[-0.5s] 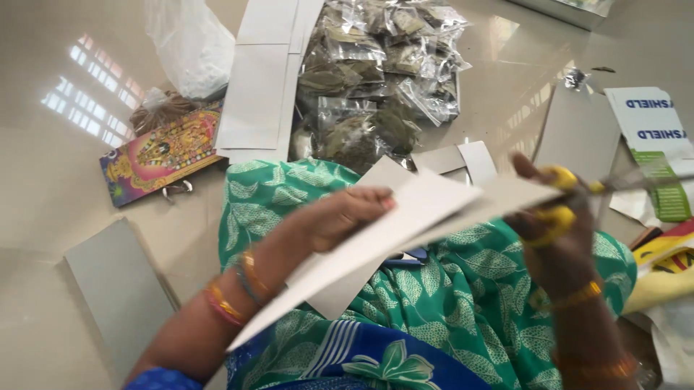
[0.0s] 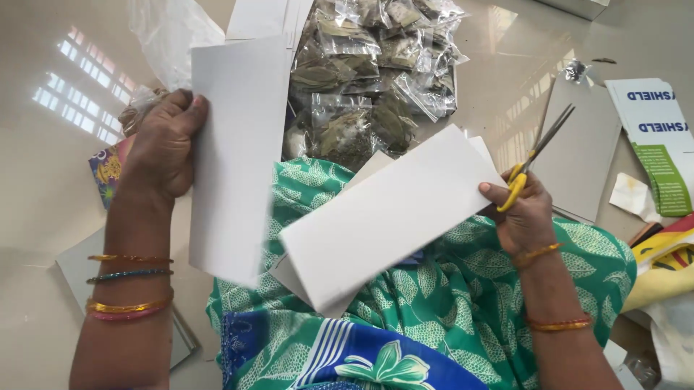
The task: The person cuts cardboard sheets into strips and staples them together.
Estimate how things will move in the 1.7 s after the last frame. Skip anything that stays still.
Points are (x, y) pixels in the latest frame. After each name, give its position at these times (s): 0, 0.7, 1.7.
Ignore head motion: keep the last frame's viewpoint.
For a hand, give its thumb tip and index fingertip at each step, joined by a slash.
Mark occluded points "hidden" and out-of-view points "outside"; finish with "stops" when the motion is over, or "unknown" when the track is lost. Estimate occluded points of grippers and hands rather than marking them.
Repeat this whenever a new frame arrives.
yellow-handled scissors: (528, 163) (600, 200) (611, 234)
white cardboard strip: (236, 163) (309, 113) (360, 140)
white cardboard strip: (393, 217) (456, 170) (453, 202)
left hand: (207, 98)/(226, 101) (264, 136)/(269, 134) (332, 172)/(323, 173)
right hand: (487, 187)/(505, 175) (542, 193)/(565, 185) (571, 244)/(576, 241)

